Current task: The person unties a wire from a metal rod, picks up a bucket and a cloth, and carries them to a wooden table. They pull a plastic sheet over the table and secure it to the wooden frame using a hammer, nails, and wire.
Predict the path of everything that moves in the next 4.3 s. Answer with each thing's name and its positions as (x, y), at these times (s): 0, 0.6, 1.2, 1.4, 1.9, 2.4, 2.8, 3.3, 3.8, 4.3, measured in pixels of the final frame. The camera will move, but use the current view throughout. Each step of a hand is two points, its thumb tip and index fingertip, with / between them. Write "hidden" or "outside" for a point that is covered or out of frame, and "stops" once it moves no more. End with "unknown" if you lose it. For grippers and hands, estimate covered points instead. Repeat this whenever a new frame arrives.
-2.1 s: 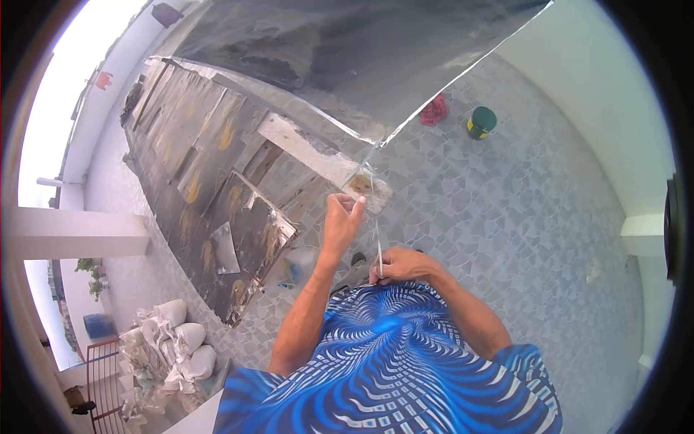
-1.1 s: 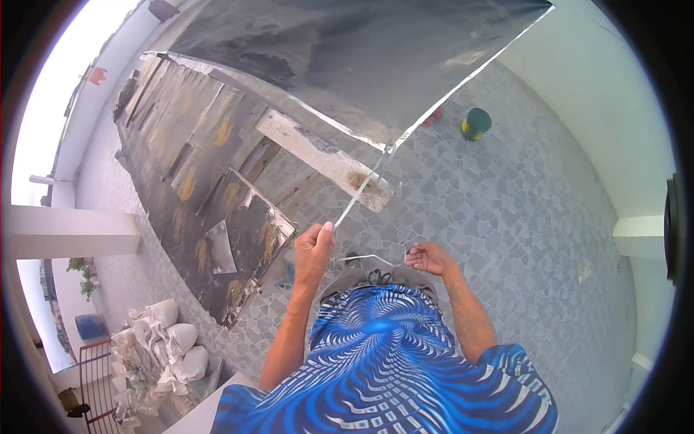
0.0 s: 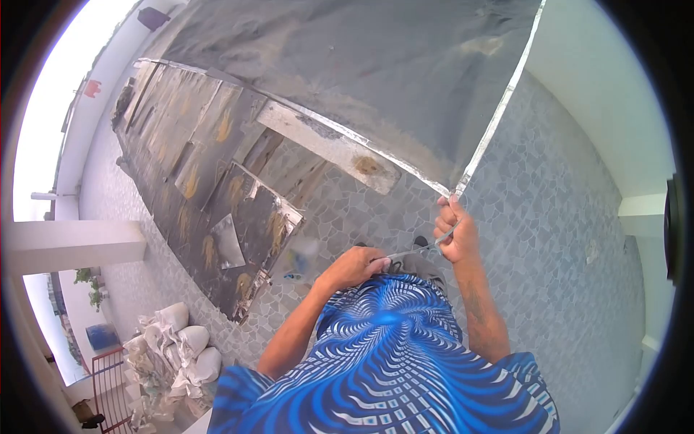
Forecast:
dark gray plastic sheet with white edging: (380, 60) (325, 9) outside outside outside outside (369, 45) (385, 41) (378, 50) (354, 57)
thin gray wire: (432, 243) (444, 249) (452, 247) (453, 244) (448, 247) (525, 225) (453, 286) (446, 267) (443, 264) (447, 269)
left hand: (386, 261)/(380, 264) (346, 160)/(359, 165) (310, 116)/(337, 123) (289, 102)/(316, 109) (295, 49)/(300, 66) (320, 5)/(324, 25) (347, 143)/(348, 158) (357, 149)/(355, 165) stops
right hand: (453, 195)/(441, 202) (460, 193)/(444, 201) (471, 177)/(453, 188) (472, 174)/(453, 184) (476, 157)/(453, 164) (534, 155)/(514, 155) (470, 236)/(453, 244) (459, 228)/(444, 235) (459, 226)/(443, 232) (462, 227)/(448, 234)

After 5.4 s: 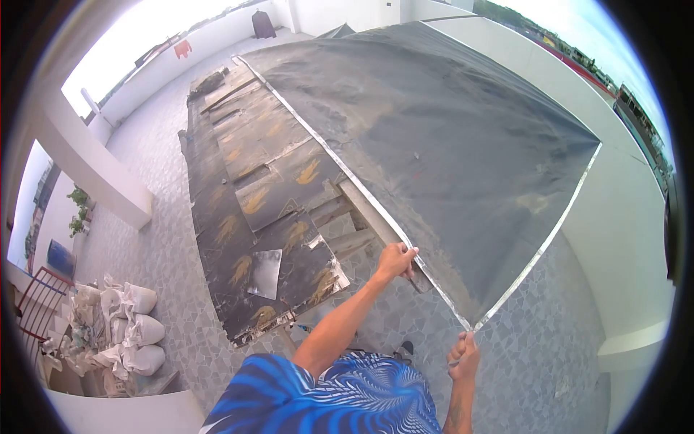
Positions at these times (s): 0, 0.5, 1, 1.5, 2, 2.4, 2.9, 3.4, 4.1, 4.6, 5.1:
dark gray plastic sheet with white edging: (445, 136) (450, 130) (463, 144) (468, 149) (461, 149) (457, 171) (463, 171) (462, 154) (473, 163) (470, 154) (462, 143)
thin gray wire: (453, 363) (457, 362) (459, 361) (463, 362) (459, 359) (457, 357) (482, 338) stops
worn wooden table: (266, 201) (266, 201) (266, 201) (266, 201) (266, 201) (266, 201) (266, 201) (267, 203) (269, 204) (270, 205) (283, 199)
left hand: (416, 248)/(411, 259) (416, 249)/(411, 259) (417, 248)/(411, 259) (419, 246)/(413, 257) (418, 248)/(412, 257) (418, 247)/(411, 258) (417, 230)/(414, 240) (418, 231)/(416, 243) (412, 214)/(412, 223) (401, 202)/(403, 211) (391, 181)/(392, 193)
right hand: (473, 332)/(462, 337) (472, 333)/(461, 338) (473, 334)/(460, 338) (474, 334)/(461, 338) (474, 333)/(462, 337) (473, 332)/(461, 336) (472, 328)/(460, 319) (429, 258)/(409, 265) (419, 256)/(399, 269) (418, 255)/(397, 271) (422, 259)/(401, 270)

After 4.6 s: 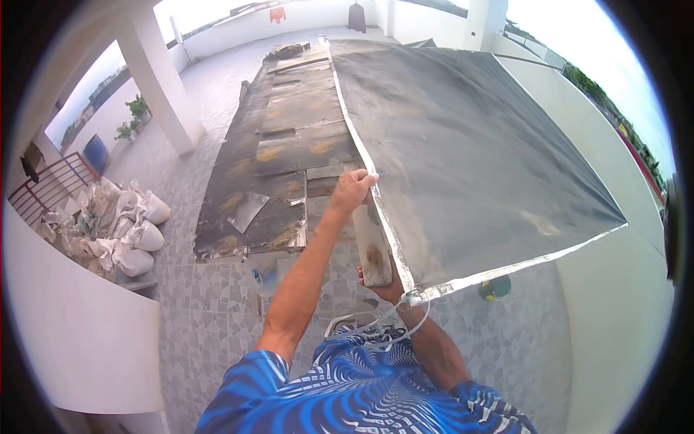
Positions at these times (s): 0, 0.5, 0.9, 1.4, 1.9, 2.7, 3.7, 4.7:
dark gray plastic sheet with white edging: (461, 152) (461, 150) (449, 151) (440, 177) (431, 158) (438, 161) (434, 158) (419, 152)
thin gray wire: (396, 323) (396, 323) (396, 323) (396, 323) (355, 260) (355, 269) (392, 272) (366, 266)
worn wooden table: (280, 157) (292, 151) stops
left hand: (375, 177)/(374, 186) (374, 156)/(371, 168) (366, 148)/(361, 161) (368, 186)/(358, 195) (370, 187)/(361, 194) (385, 252)/(395, 248) (365, 272)/(397, 255) (358, 261)/(362, 259)
right hand: (390, 250)/(364, 256) (391, 254)/(366, 257) (390, 260)/(369, 262) (418, 270)/(415, 276) (389, 262)/(375, 259) (366, 270)/(350, 271) (408, 272)/(406, 277) (370, 279)/(371, 277)

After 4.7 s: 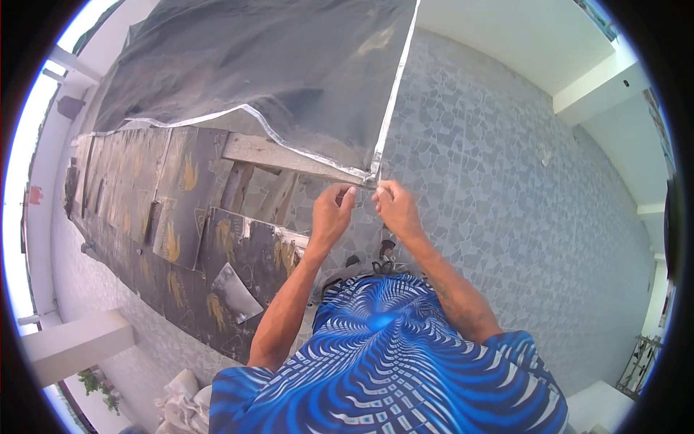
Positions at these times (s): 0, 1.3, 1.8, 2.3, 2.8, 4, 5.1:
dark gray plastic sheet with white edging: (276, 65) (290, 58) (322, 49) (339, 42) (330, 44) (508, 194) hidden
thin gray wire: (367, 188) (382, 176) (382, 176) (382, 176) (382, 176) hidden hidden
left hand: (355, 193)/(352, 188) (369, 194)/(371, 170) (368, 192)/(374, 168) (363, 176)/(374, 164) (365, 145)/(373, 138) (427, 341)/(426, 337) outside
right hand: (381, 190)/(377, 188) (402, 210)/(402, 206) (401, 227)/(404, 220) (421, 229)/(420, 228) (416, 273)/(416, 271) (442, 420)/(439, 415) outside

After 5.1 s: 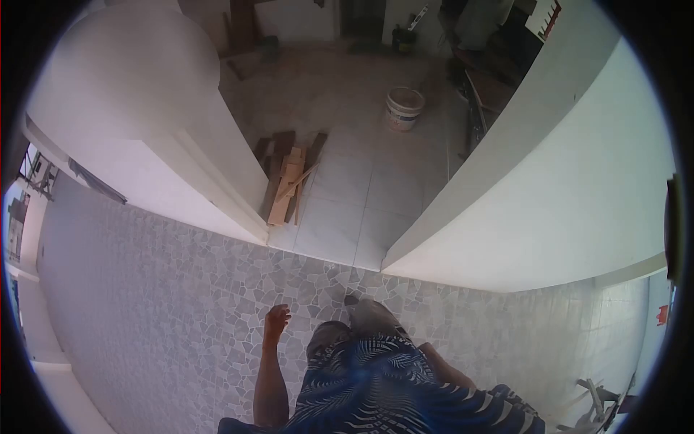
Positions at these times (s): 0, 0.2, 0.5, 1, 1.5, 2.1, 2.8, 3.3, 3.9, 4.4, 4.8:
left hand: (283, 311)/(286, 307) (300, 323)/(301, 321) (292, 263)/(295, 266) (281, 83)/(283, 86) (325, 101)/(326, 105) (321, 32)/(322, 34) (356, 37)/(356, 40) (371, 11)/(371, 13) (384, 22)/(383, 25) (410, 28)/(409, 30) (405, 25)/(405, 28)
right hand: (409, 355)/(411, 354) (394, 288)/(395, 286) (367, 222)/(370, 221) (394, 160)/(392, 161) (404, 98)/(404, 101) (392, 54)/(391, 55) (408, 27)/(407, 30) (413, 27)/(413, 27) (424, 22)/(422, 23) (414, 22)/(413, 23) (404, 16)/(403, 19)

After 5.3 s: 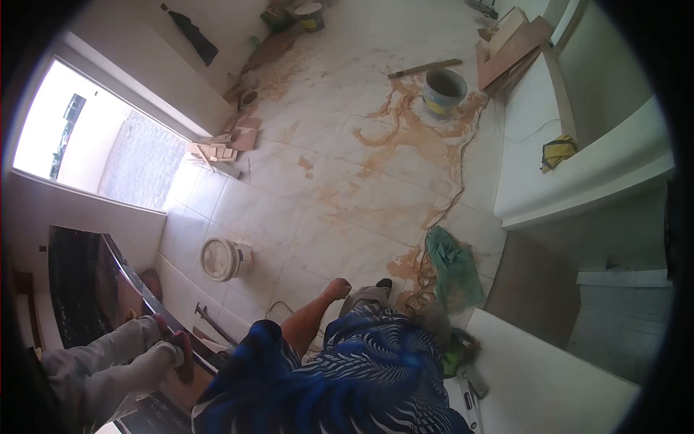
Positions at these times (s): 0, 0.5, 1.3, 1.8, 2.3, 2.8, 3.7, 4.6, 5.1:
black claw hammer: hidden hidden (240, 105) (240, 105) (240, 105) (240, 105) (240, 105) (239, 99) (227, 66)
small metal nails: hidden hidden hidden hidden hidden hidden (250, 99) (241, 99) (227, 65)
left hand: (348, 289)/(348, 289) (319, 183)/(322, 185) (260, 156)/(265, 159) (211, 75)/(212, 78) (240, 81)/(241, 83) (252, 97)/(251, 101) (248, 99)/(250, 100) (242, 98)/(242, 99) (227, 63)/(228, 65)
right hand: (438, 364)/(440, 363) (452, 251)/(450, 254) (278, 69)/(282, 74) (239, 55)/(242, 58) (246, 68)/(247, 71) (241, 74)/(243, 76) (240, 76)/(243, 78) (240, 76)/(242, 77) (238, 63)/(239, 68)

